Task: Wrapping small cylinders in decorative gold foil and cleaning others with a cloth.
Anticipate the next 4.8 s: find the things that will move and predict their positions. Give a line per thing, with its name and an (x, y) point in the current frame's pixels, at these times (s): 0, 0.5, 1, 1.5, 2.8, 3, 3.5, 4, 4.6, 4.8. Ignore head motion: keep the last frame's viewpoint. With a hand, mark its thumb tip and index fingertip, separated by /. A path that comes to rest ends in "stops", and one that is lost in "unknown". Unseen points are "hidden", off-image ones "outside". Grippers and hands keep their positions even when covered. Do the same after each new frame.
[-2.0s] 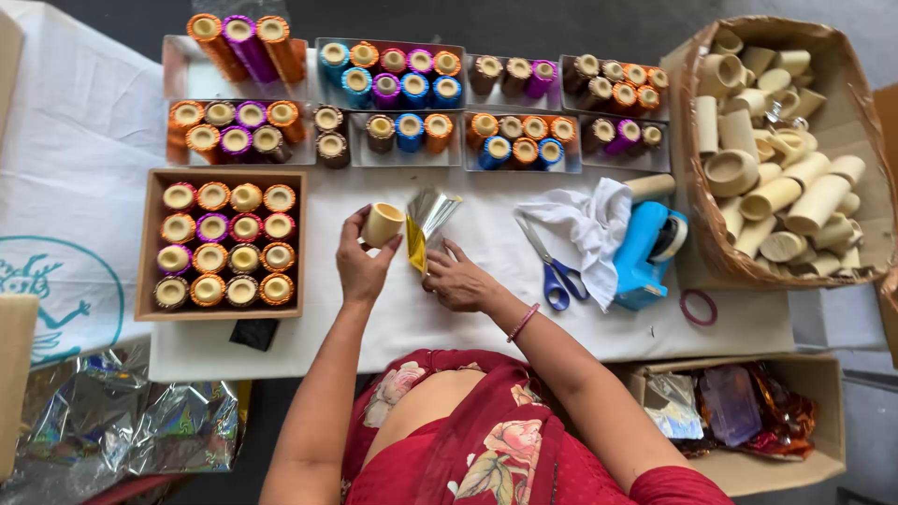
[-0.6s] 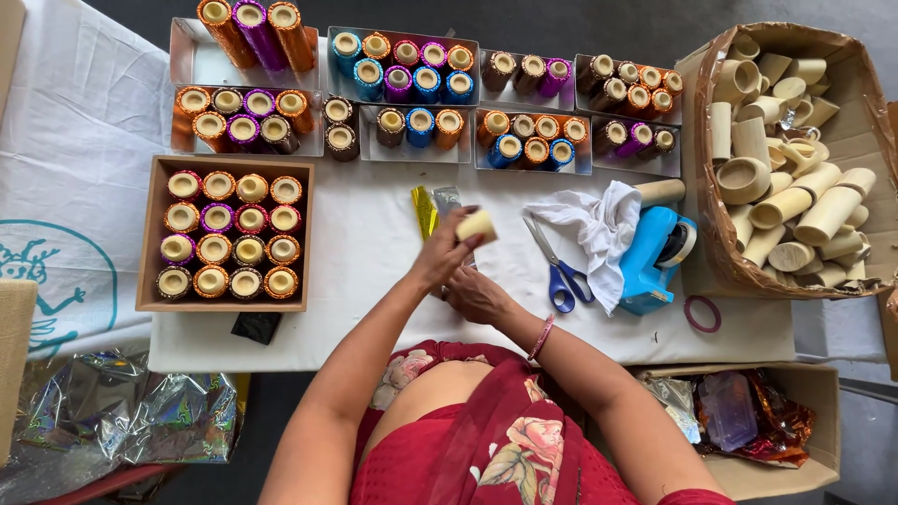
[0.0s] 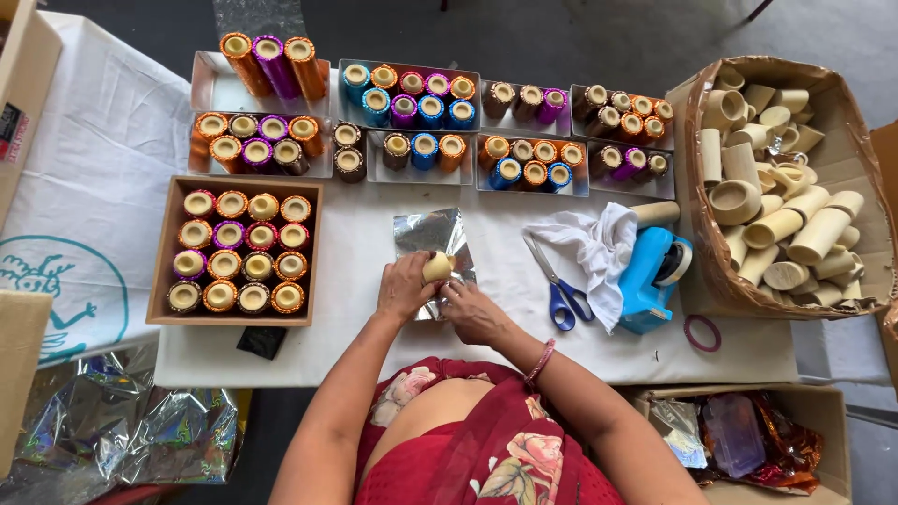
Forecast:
left hand: (439, 284)/(430, 254) (435, 290)/(423, 256) (432, 276)/(426, 259) (422, 276)/(425, 257) (429, 259)/(421, 260) (429, 259)/(421, 259) (413, 260)/(401, 245) (427, 291)/(434, 274) (429, 284)/(430, 263) (426, 288)/(430, 267)
right hand: (456, 319)/(441, 304) (447, 284)/(436, 255) (461, 296)/(447, 285) (438, 268)/(440, 245) (458, 252)/(457, 243) (446, 277)/(442, 270) (441, 268)/(438, 260) (443, 289)/(442, 254) (444, 284)/(441, 268) (445, 282)/(438, 268)

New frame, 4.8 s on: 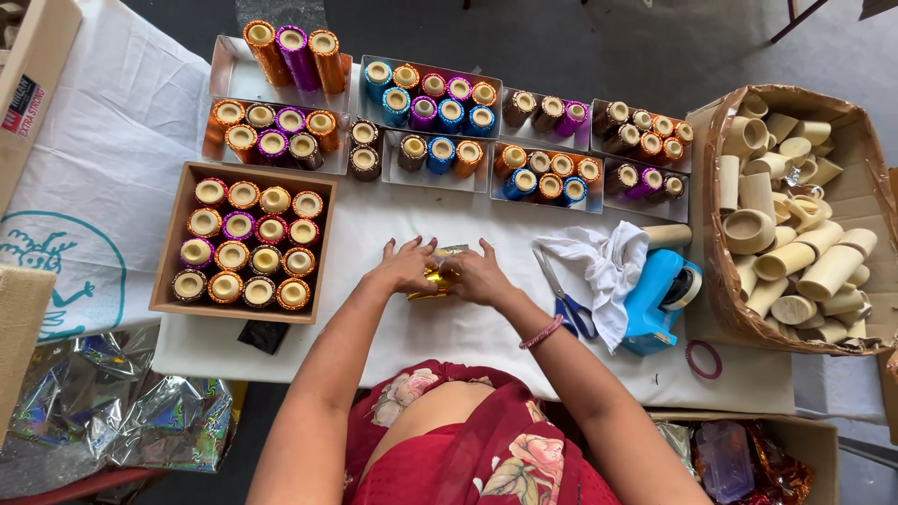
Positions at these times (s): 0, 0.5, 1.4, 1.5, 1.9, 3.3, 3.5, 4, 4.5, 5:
small cream cylinder: (439, 275) (445, 280) (442, 289) (443, 290) (430, 285) (435, 240) (439, 239) (448, 273) (457, 285) (454, 279)
gold and silver foil sheet: (441, 271) (445, 276) (443, 282) (445, 283) (435, 278) (435, 240) (439, 239) (448, 273) (457, 285) (454, 278)
left hand: (431, 295)/(436, 273) (435, 297)/(435, 269) (434, 307)/(431, 278) (433, 306)/(432, 278) (432, 297)/(429, 282) (427, 238)/(434, 222) (430, 229)/(433, 230) (438, 290)/(439, 261) (448, 282)/(449, 279) (453, 284)/(448, 263)
right hand: (451, 290)/(445, 275) (451, 294)/(443, 272) (445, 269)/(445, 250) (449, 262)/(450, 256) (444, 310)/(442, 295) (447, 261)/(444, 235) (450, 250)/(446, 222) (454, 293)/(453, 264) (466, 295)/(463, 274) (458, 289)/(461, 249)

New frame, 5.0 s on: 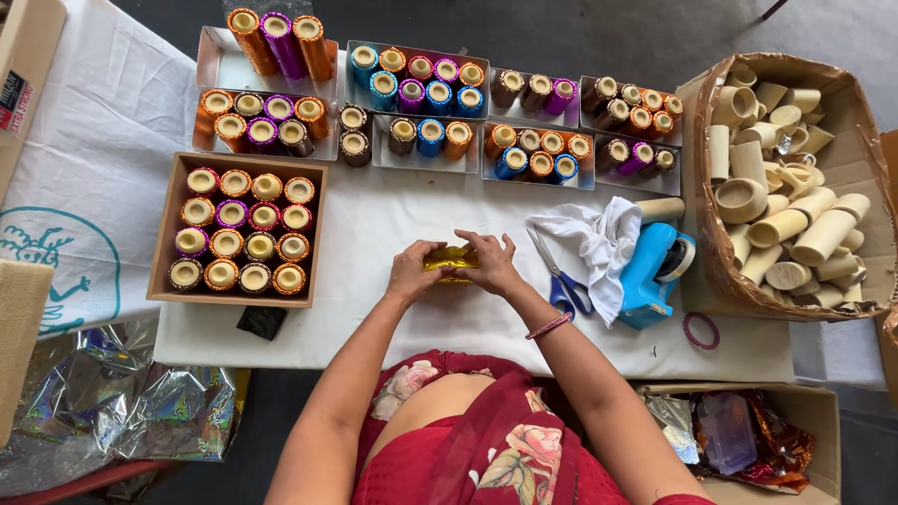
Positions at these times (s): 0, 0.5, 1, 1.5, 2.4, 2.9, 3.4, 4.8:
small cream cylinder: (450, 264) (452, 272) (454, 278) (449, 274) (446, 265) (466, 257) (467, 250) (460, 258)
gold and silver foil sheet: (450, 262) (453, 271) (454, 278) (449, 274) (446, 265) (470, 256) (470, 250) (464, 255)
right hand: (455, 273)/(456, 233) (458, 273)/(458, 237) (463, 276)/(462, 269) (458, 287)/(455, 257) (456, 272)/(458, 265) (642, 282)/(668, 272) (672, 290)/(669, 289) (461, 257)/(472, 236)

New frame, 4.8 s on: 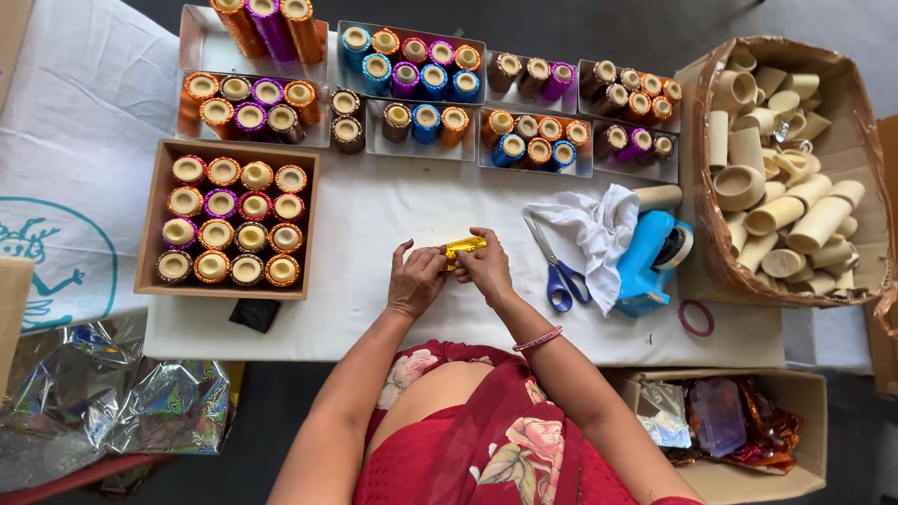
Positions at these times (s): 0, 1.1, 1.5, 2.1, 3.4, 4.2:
small cream cylinder: (457, 252) (443, 255) (435, 246) (438, 249) (444, 257) (447, 259)
gold and silver foil sheet: (462, 250) (443, 255) (435, 249) (439, 253) (444, 257) (447, 259)
left hand: (443, 273)/(443, 259) (442, 273)/(443, 259) (450, 256)/(395, 211) (438, 263)/(426, 226) (441, 250)/(436, 235) (438, 264)/(441, 230)
right hand: (458, 252)/(470, 230) (458, 269)/(451, 222) (444, 278)/(458, 230) (448, 264)/(462, 220) (456, 256)/(464, 234) (457, 266)/(459, 241)

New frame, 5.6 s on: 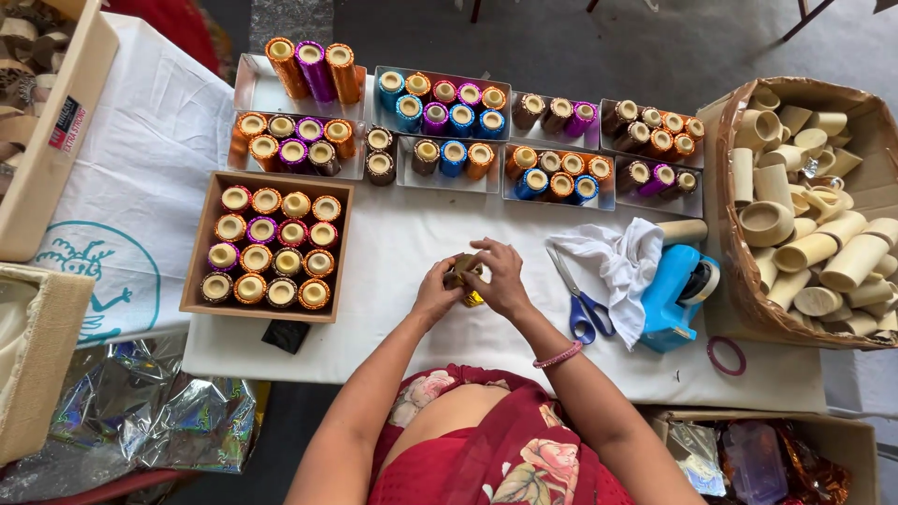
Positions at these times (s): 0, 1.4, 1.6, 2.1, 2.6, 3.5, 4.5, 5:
left hand: (465, 289)/(460, 259) (468, 283)/(463, 262) (462, 278)/(463, 263) (465, 274)/(461, 263) (453, 280)/(451, 269) (461, 293)/(458, 283) (465, 283)/(462, 267) (464, 283)/(460, 265)
right hand: (466, 280)/(471, 266) (470, 270)/(483, 249) (479, 266)/(483, 254) (477, 274)/(476, 266) (469, 274)/(469, 262) (468, 273)/(458, 254) (468, 271)/(465, 265) (474, 285)/(468, 277)

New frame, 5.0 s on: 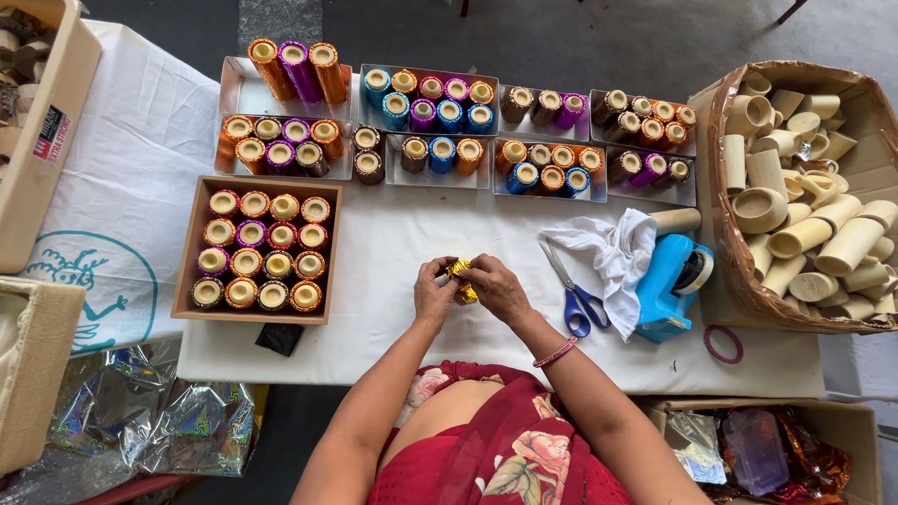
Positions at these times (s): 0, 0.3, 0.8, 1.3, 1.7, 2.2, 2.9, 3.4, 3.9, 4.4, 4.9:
left hand: (459, 279)/(455, 261) (459, 279)/(456, 269) (451, 286)/(454, 274) (458, 288)/(463, 274) (457, 286)/(462, 279) (460, 279)/(465, 274) stops
right hand: (469, 281)/(463, 273) (472, 283)/(466, 273) (474, 286)/(461, 271) (472, 287)/(466, 272) (555, 276)/(581, 245) (683, 306)/(675, 309) (660, 323)/(658, 327) (500, 281)/(495, 272) (466, 269)/(476, 242) (469, 274)/(485, 255) (485, 302)/(499, 266)

